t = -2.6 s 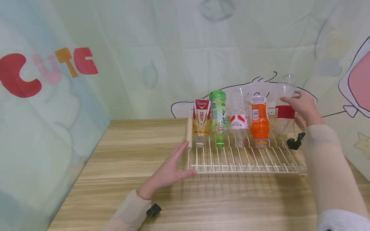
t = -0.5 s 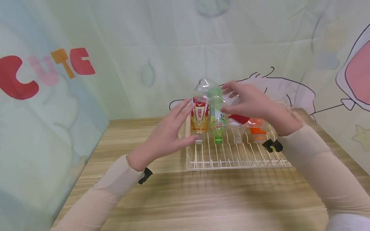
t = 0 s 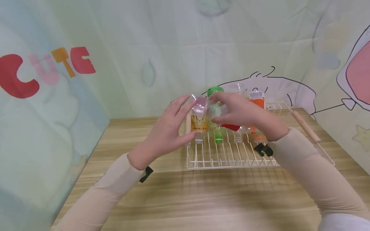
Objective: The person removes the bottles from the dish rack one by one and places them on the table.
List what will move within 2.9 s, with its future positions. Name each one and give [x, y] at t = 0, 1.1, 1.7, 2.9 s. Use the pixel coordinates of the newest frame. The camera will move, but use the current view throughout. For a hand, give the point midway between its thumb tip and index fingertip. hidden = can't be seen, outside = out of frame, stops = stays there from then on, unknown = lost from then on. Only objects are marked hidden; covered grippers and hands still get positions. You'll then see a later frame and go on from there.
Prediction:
clear cola bottle with red label: [223, 118] [216, 126] [214, 127] [210, 128]
left hand: [189, 117] [187, 122] [185, 125] [183, 126]
right hand: [203, 111] [191, 124] [189, 125] [187, 126]

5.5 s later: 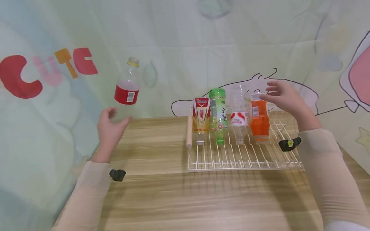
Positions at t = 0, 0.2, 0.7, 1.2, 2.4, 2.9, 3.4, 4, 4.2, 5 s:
clear cola bottle with red label: hidden [121, 97] [111, 103] [105, 111] [105, 121] [105, 124] [103, 125] [102, 125] [107, 124] [107, 124]
orange drink bottle: [260, 119] [260, 119] [260, 119] [260, 119] [260, 119] [260, 118] [260, 118] [261, 118] [263, 115] [272, 104]

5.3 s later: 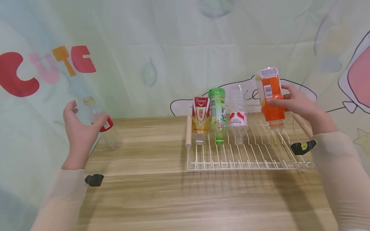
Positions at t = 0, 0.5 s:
orange drink bottle: [272, 99] [262, 95]
left hand: [86, 107] [114, 102]
right hand: [265, 93] [256, 91]

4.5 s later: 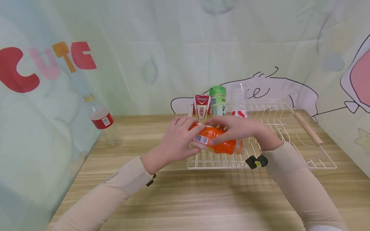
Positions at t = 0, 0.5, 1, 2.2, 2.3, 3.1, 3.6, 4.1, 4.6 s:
orange drink bottle: [211, 138] [207, 130] [194, 117] [156, 99] [154, 99] [144, 101] [142, 105] [141, 110] [138, 114]
left hand: [197, 137] [189, 127] [178, 118] [147, 105] [145, 105] [138, 107] [136, 110] [135, 115] [134, 118]
right hand: [201, 134] [206, 115] [218, 97] [230, 92] [230, 93] [240, 94] [240, 98] [239, 100] [237, 103]

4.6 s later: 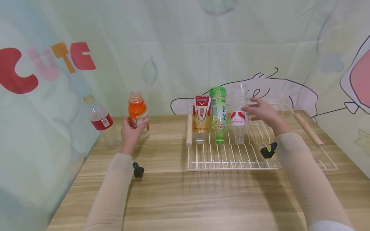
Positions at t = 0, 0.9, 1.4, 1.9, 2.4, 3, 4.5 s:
clear water bottle with red and white label: [239, 114] [239, 114] [239, 115] [241, 113] [244, 108] [251, 100] [235, 106]
left hand: [134, 119] [130, 122] [130, 123] [129, 122] [125, 120] [122, 111] [175, 105]
right hand: [238, 104] [235, 108] [235, 108] [237, 106] [240, 102] [246, 93] [227, 99]

